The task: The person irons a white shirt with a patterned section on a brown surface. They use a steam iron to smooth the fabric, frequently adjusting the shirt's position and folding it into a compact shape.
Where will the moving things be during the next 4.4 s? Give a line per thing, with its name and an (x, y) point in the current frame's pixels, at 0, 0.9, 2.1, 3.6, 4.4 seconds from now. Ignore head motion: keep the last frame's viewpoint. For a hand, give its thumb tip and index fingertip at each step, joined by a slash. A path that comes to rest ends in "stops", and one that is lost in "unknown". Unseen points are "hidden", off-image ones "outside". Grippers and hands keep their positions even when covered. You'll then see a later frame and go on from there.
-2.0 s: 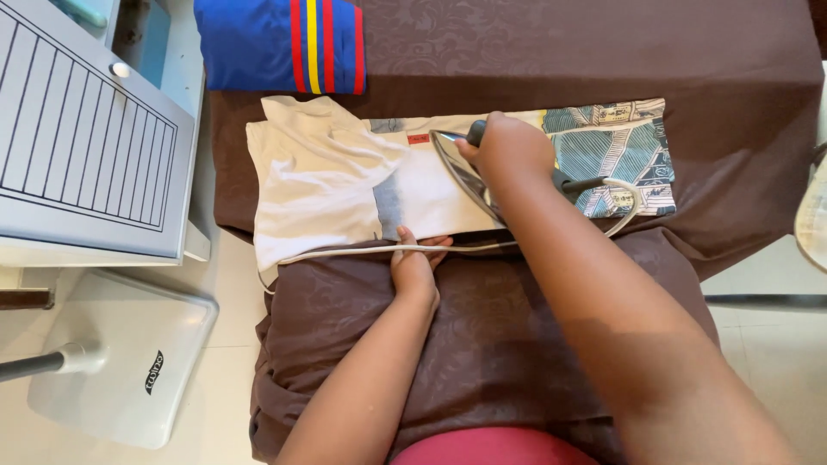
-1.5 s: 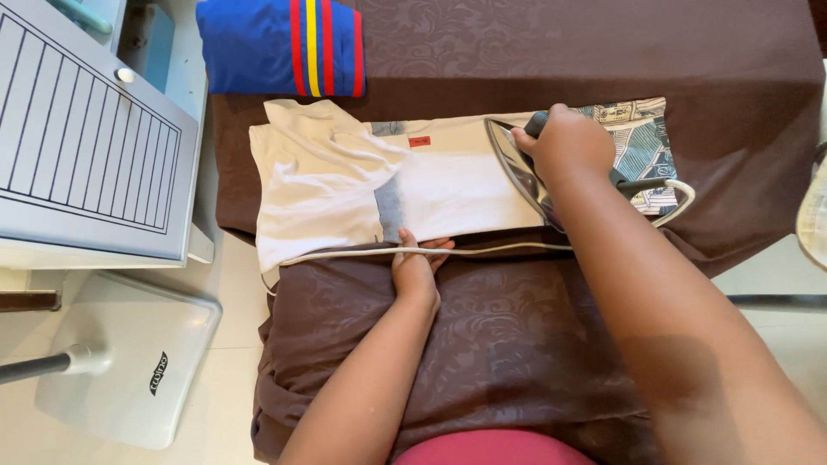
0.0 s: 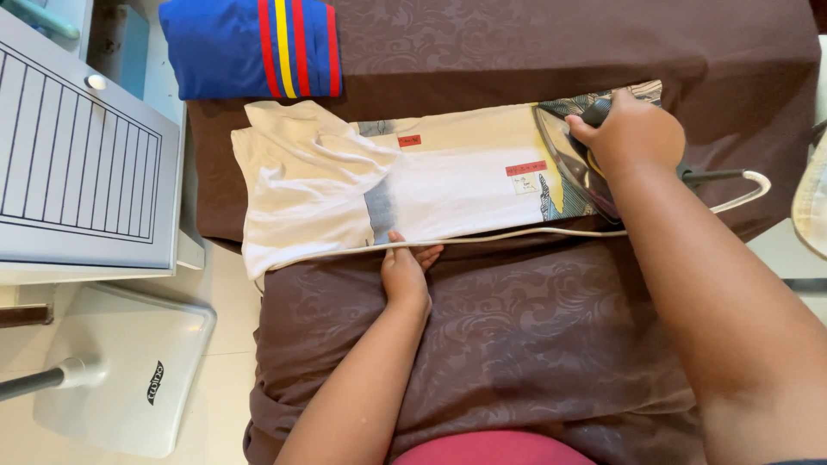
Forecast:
dark gray and silver iron: (598, 164) (624, 166) (705, 186) (613, 182) (611, 189)
left hand: (389, 232)/(405, 229) (388, 231)/(413, 230) (385, 231)/(407, 231) (378, 230)/(393, 227) (358, 239)/(401, 223)
right hand: (570, 115)/(620, 124) (600, 118)/(654, 132) (708, 127)/(752, 150) (586, 186)/(613, 160) (569, 186)/(610, 176)

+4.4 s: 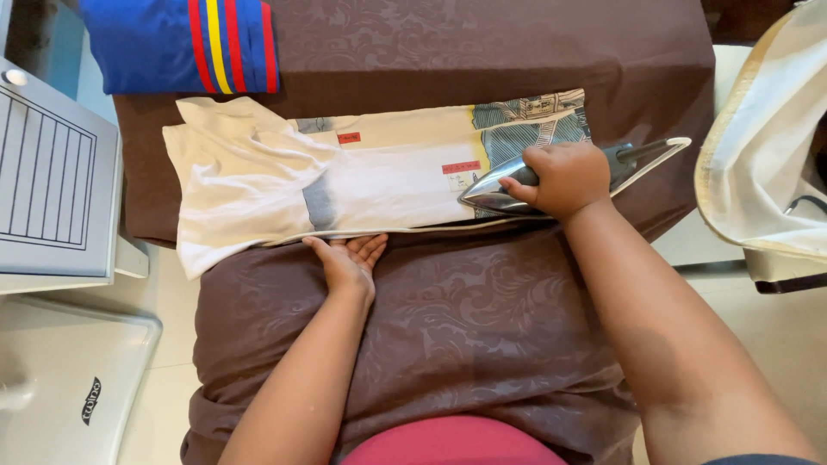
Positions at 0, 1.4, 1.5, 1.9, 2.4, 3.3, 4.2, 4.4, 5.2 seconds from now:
dark gray and silver iron: (540, 182) (553, 214) (553, 212) (554, 211) (552, 202) (546, 191) (549, 191) (546, 190) (533, 174)
left hand: (304, 237)/(351, 222) (417, 268)/(423, 272) (418, 273)/(423, 275) (423, 276)/(429, 278) (409, 265)/(411, 252) (428, 261)/(434, 230) (426, 260)/(432, 249) stops
right hand: (502, 180)/(540, 171) (507, 264)/(536, 251) (504, 262)/(535, 249) (508, 254)/(537, 241) (521, 215)/(555, 204) (517, 190)/(561, 157) (617, 197)/(640, 172) (633, 184)/(657, 183) (595, 181)/(630, 194)

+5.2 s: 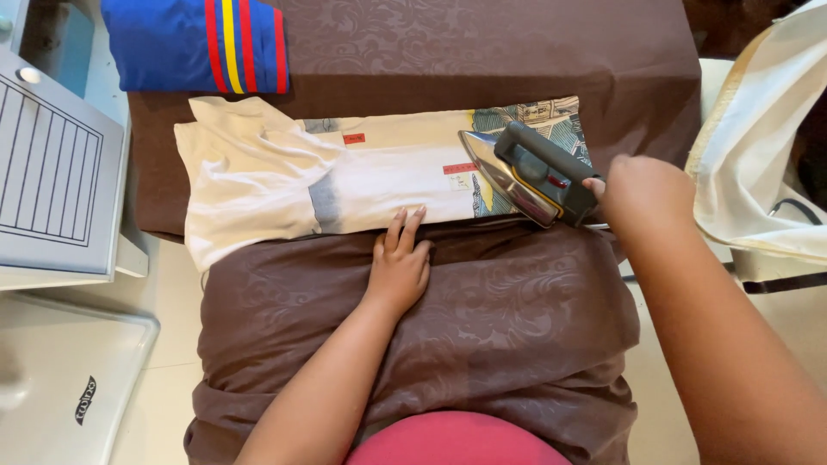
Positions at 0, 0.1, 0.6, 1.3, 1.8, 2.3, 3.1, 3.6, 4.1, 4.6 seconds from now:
dark gray and silver iron: (530, 173) (529, 173) (520, 170) (538, 164) (556, 165) (587, 176) (612, 185) (634, 195) (628, 181) (569, 179)
right hand: (588, 179)/(622, 192) (572, 189)/(613, 156) (552, 167)/(569, 166) (554, 153)/(579, 157) (575, 155)/(602, 161) (594, 162)/(631, 178) (639, 166)/(654, 195) (661, 181)/(682, 209) (628, 224)/(667, 222) (609, 206)/(627, 179)

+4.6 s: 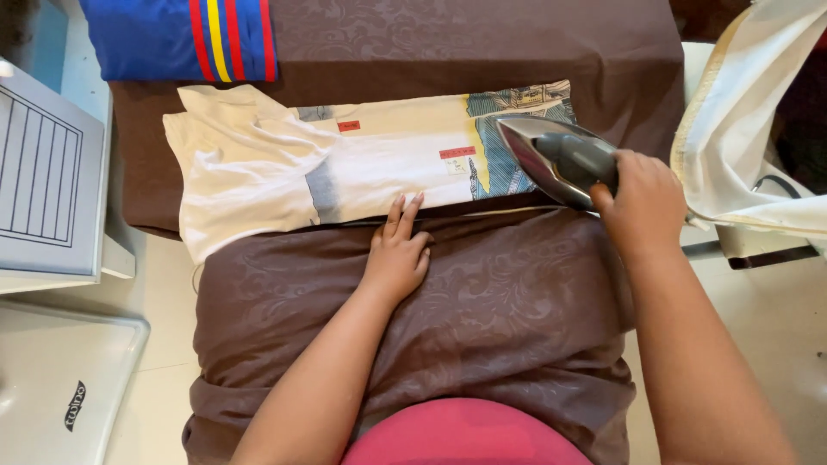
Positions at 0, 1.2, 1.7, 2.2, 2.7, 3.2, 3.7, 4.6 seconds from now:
dark gray and silver iron: (563, 161) (493, 180) (423, 187) (424, 174) (439, 148) (470, 153) (526, 172) (364, 129)
left hand: (426, 251)/(430, 244) (349, 215)/(349, 220) (349, 217)/(350, 221) (347, 223)/(351, 227) (349, 224)/(354, 229) (342, 201)/(353, 210) (350, 209)/(369, 224) (373, 201)/(386, 222)
right hand: (602, 187)/(619, 159) (465, 188)/(484, 170) (389, 196)/(415, 174) (390, 176)/(419, 156) (401, 141)/(435, 121) (432, 142)/(469, 128) (501, 171)/(535, 152) (375, 86)/(374, 92)

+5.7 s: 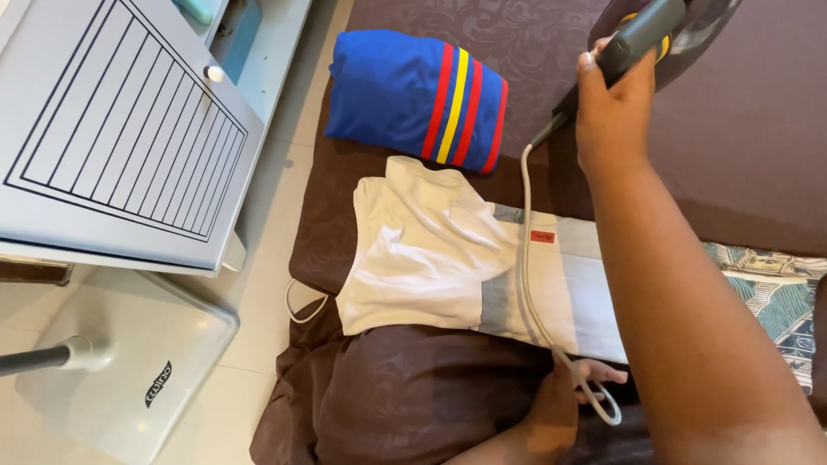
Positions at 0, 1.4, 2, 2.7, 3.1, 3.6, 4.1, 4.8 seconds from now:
dark gray and silver iron: (646, 41) (628, 66) stops
white shirt with patterned print: (562, 282) (562, 275) (580, 279) (576, 279) (567, 272) (574, 273) (574, 271) (567, 275)
left hand: (552, 350)/(619, 377) (400, 185)/(380, 168) (390, 179)/(376, 173) (385, 249)/(363, 251) (372, 226)/(363, 225) (373, 251)/(348, 233) (443, 296)/(454, 265) (459, 330)/(415, 273)
right hand: (588, 59)/(602, 52) (449, 206)/(458, 194) (508, 200)/(517, 186) (508, 328)/(506, 298) (549, 323)/(551, 306) (575, 325)/(590, 323) (565, 330)/(589, 318) (568, 315)/(576, 308)

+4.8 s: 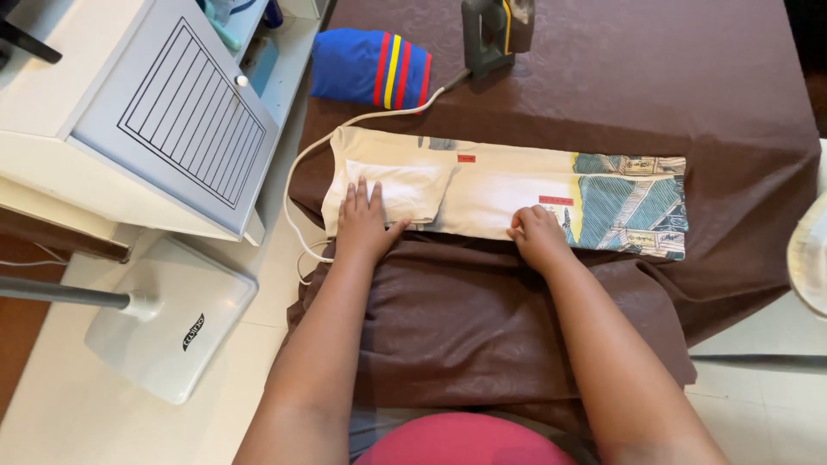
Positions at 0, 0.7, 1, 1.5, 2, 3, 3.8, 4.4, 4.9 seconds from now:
dark gray and silver iron: (495, 26) (495, 26) (495, 26) outside outside (371, 177) (416, 181) (458, 190) (488, 191)
left hand: (410, 223)/(378, 187) (401, 212)/(380, 184) (426, 203)/(423, 170) (442, 206)/(436, 165) (443, 208)/(437, 164) (318, 198)/(314, 175) (382, 181)/(369, 160) (415, 178)/(417, 152) (457, 177)/(452, 156)
right hand: (509, 232)/(516, 227) (511, 233)/(519, 226) (508, 221)/(515, 222) (457, 46)/(489, 17) outside (353, 145)/(368, 165) (398, 147)/(420, 169) (441, 150)/(459, 174) (478, 155)/(491, 178)

